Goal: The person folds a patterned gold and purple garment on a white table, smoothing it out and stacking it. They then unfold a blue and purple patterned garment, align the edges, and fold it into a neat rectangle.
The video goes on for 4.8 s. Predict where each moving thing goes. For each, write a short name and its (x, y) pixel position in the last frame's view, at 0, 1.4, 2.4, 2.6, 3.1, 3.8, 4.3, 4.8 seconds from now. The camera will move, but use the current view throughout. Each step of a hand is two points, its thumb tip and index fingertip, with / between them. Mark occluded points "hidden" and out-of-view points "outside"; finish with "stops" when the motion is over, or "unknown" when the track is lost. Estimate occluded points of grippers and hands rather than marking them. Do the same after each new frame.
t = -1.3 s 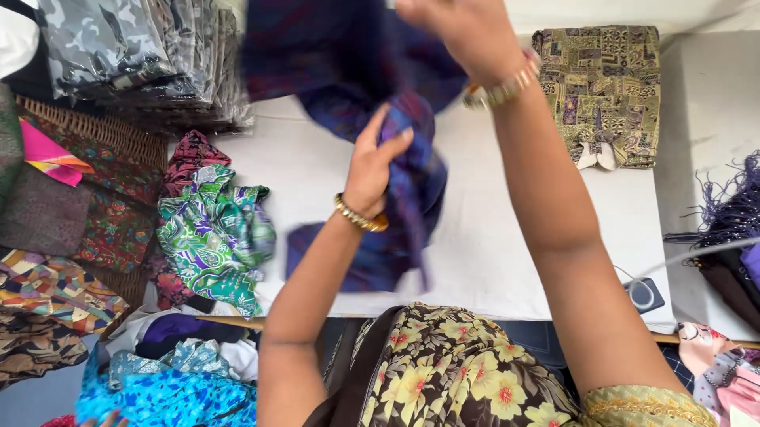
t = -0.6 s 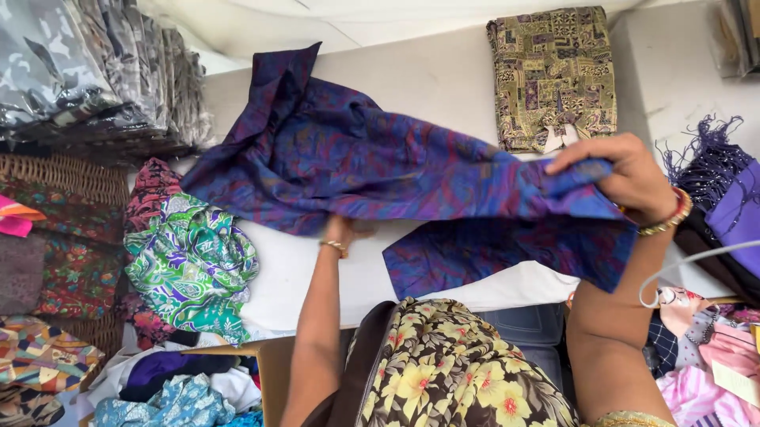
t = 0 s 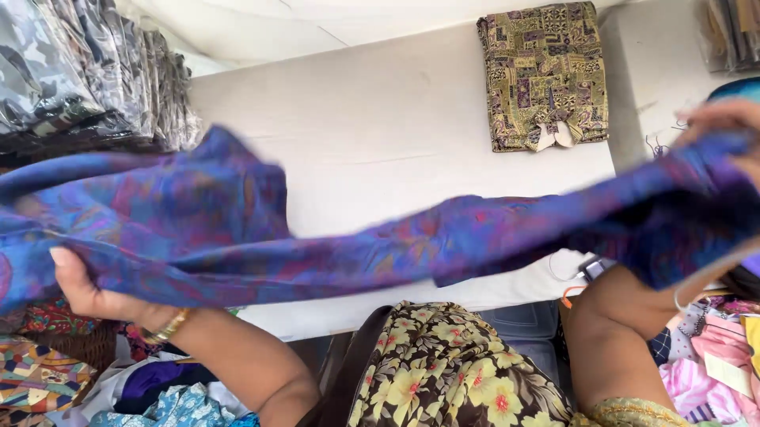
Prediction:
blue and purple patterned garment: (309, 261) (355, 164) (378, 185) (389, 187) (387, 155) (386, 157) (395, 185) (394, 183)
left hand: (67, 244)/(62, 196) (286, 229)/(303, 222) (215, 281)/(206, 282) (211, 273)/(202, 278) (250, 174)/(247, 174) (303, 210)/(279, 212) (343, 251)/(317, 255) (441, 254)/(441, 239)
right hand: (670, 158)/(662, 125) (577, 201)/(579, 191) (555, 280)/(547, 237) (588, 256)/(566, 231) (586, 154)/(593, 145) (581, 185)/(597, 180) (575, 171)/(592, 154) (568, 152)/(578, 145)

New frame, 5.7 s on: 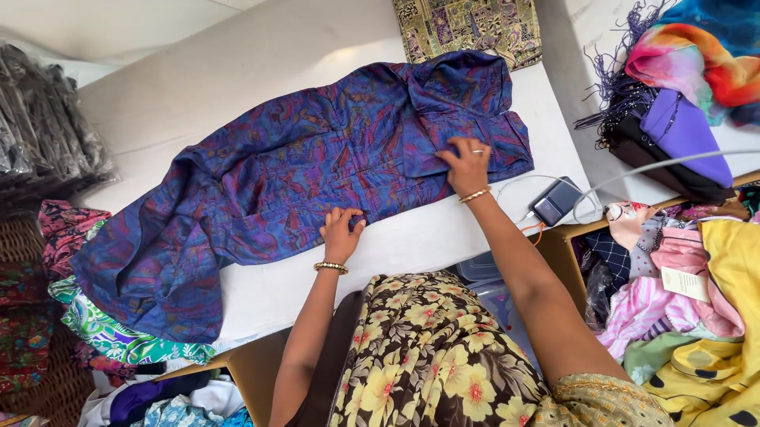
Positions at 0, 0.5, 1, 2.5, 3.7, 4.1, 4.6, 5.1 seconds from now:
blue and purple patterned garment: (306, 172) (304, 174) (295, 182) (293, 169) (284, 175) (287, 175) (281, 177) (285, 164)
left hand: (365, 224)/(360, 215) (376, 224)/(373, 214) (303, 210)/(302, 203) (165, 122)/(167, 124) (156, 178)/(159, 180) (250, 166)/(257, 157) (322, 158)/(314, 130) (249, 128)/(234, 120)
right hand: (452, 164)/(437, 156) (452, 177)/(447, 157) (500, 99)/(504, 96) (507, 50)/(522, 33) (534, 126)/(525, 118) (483, 149)/(488, 133) (434, 83)/(443, 46) (468, 70)/(479, 50)

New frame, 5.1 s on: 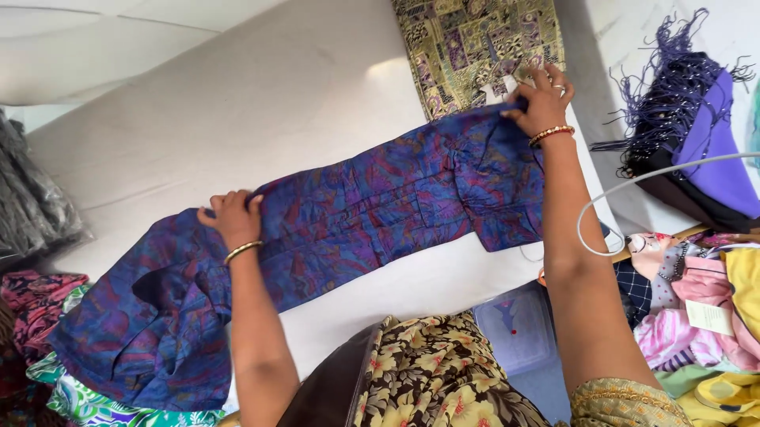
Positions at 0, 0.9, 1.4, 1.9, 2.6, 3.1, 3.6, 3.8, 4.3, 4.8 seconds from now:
left hand: (260, 191)/(242, 183) (345, 214)/(327, 188) (458, 273)/(462, 245) (391, 201)/(370, 184) (356, 214)/(360, 192) (353, 256)/(342, 242) (367, 258)/(364, 230) (380, 266)/(375, 237) (376, 192)/(359, 164) (395, 186)/(389, 168)
right hand: (501, 115)/(514, 94) (509, 193)/(535, 169) (507, 213)/(537, 165) (422, 236)/(429, 195) (402, 254)/(391, 237) (395, 243)/(400, 233) (393, 252)/(384, 232) (396, 252)/(388, 226) stops

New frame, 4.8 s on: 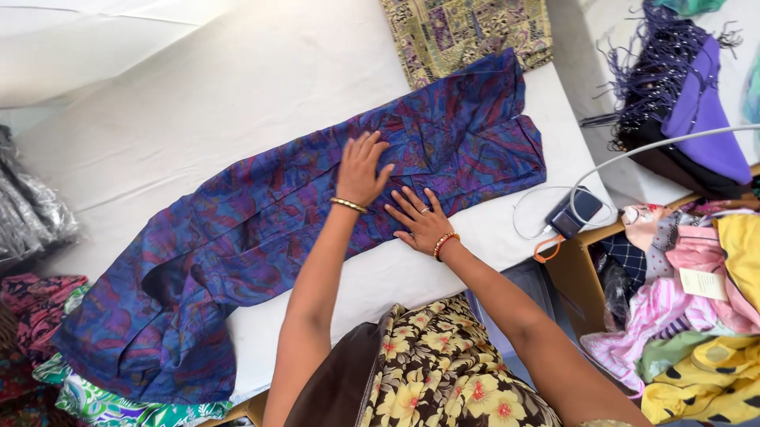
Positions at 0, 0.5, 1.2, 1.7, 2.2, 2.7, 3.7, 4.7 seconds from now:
blue and purple patterned garment: (297, 211) (302, 204) (309, 203) (306, 211) (308, 220) (299, 231) (292, 240) (416, 179)
left hand: (389, 164)/(382, 147) (393, 155)/(388, 143) (386, 183)/(373, 151) (371, 247)/(356, 222) (403, 247)/(391, 226) (439, 173)/(439, 153) (340, 233)/(359, 212) (316, 348)/(291, 325)
right hand: (395, 232)/(386, 205) (419, 211)/(413, 196) (446, 187)/(442, 164) (501, 157)/(519, 134) (518, 149)/(548, 132) (493, 161)/(503, 135) (461, 159)/(474, 129) (409, 241)/(395, 235)

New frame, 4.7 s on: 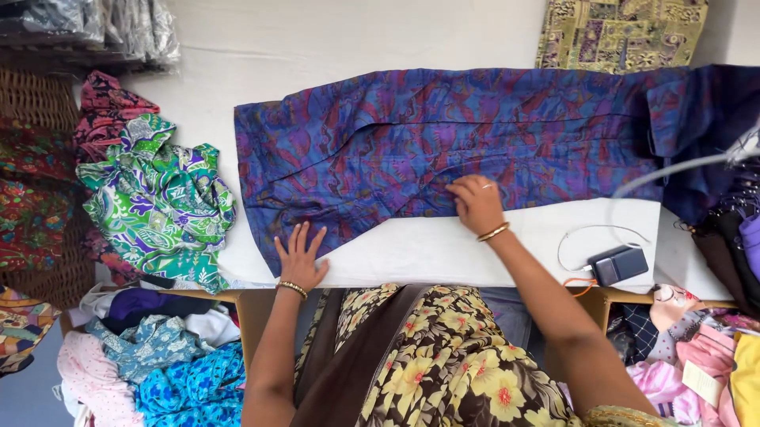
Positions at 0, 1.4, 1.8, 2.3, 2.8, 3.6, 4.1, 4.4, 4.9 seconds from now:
blue and purple patterned garment: (499, 142) (474, 143) (480, 152) (485, 150) (494, 154) (481, 150) stops
left hand: (324, 258)/(314, 224) (243, 119)/(234, 130) (237, 144)/(219, 133) (284, 149)/(266, 122) (311, 139)/(291, 108) (391, 219)/(392, 194) (335, 181)/(321, 178) (297, 171)/(288, 168) (287, 160)/(281, 161)
right hand: (462, 198)/(453, 185) (406, 143)/(401, 123) (455, 167)/(458, 158) (438, 163)/(439, 151) (480, 131)/(506, 104) (407, 213)/(404, 183) (404, 185)/(417, 176) (425, 168)/(439, 180) (445, 152)/(452, 156)

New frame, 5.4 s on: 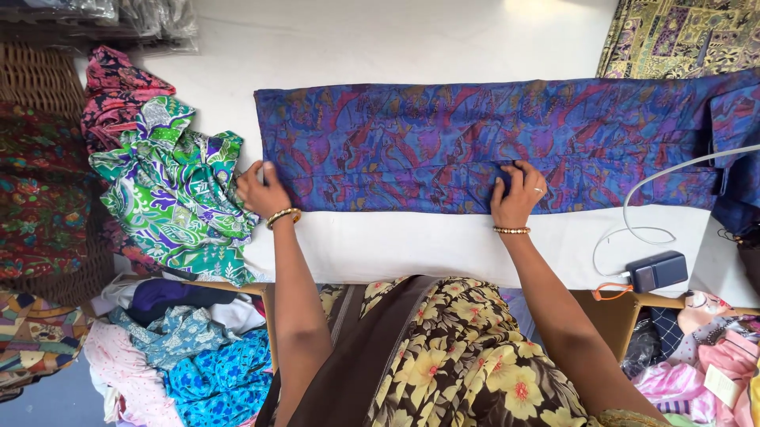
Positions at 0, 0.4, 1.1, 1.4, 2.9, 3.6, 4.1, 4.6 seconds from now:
blue and purple patterned garment: (511, 145) (520, 145) (617, 140) (615, 139) (615, 141) (490, 148) (520, 143) (512, 145)
left hand: (266, 166)/(257, 163) (288, 166)/(268, 159) (511, 158)/(503, 119) (489, 176)/(489, 156) (414, 162)/(409, 146) (346, 177)/(327, 152) (466, 188)/(461, 167) (389, 172)/(359, 152)
right hand: (498, 179)/(504, 167) (491, 180)/(498, 168) (536, 165)/(535, 157) (518, 149)/(528, 141) (510, 159)/(525, 152) (498, 184)/(503, 173) (485, 178)/(504, 158) (490, 176)/(509, 153)

